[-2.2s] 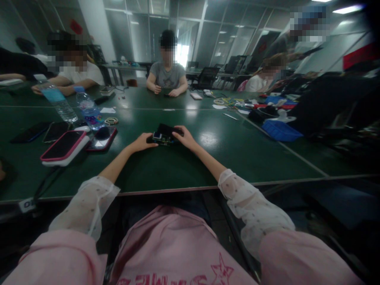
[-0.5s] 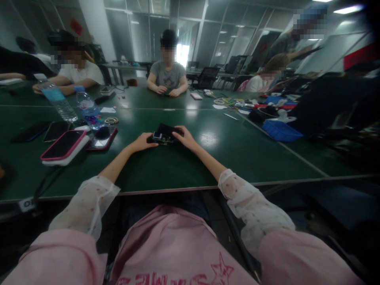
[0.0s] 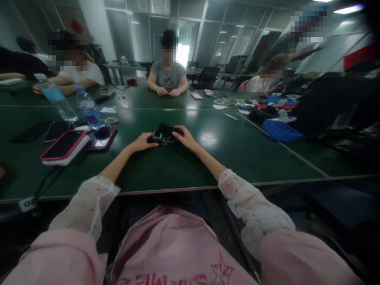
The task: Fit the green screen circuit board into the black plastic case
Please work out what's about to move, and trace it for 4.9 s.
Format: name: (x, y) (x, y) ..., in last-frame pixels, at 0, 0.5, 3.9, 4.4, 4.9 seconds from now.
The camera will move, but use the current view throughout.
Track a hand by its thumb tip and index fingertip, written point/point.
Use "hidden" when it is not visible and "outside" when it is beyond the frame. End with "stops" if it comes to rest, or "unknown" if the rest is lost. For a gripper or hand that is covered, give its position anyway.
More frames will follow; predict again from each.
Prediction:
right hand: (173, 133)/(174, 128) (173, 133)/(174, 128) (168, 142)/(168, 132) (169, 141)/(169, 131) (170, 139)/(170, 128)

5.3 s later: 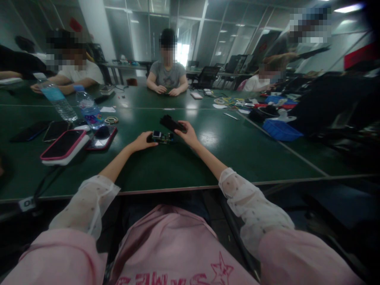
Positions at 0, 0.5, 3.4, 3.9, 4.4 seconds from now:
black plastic case cover: (173, 124) (178, 128) (164, 136) stops
right hand: (175, 131)/(178, 122) (182, 135)/(183, 125) (169, 143)/(170, 133) stops

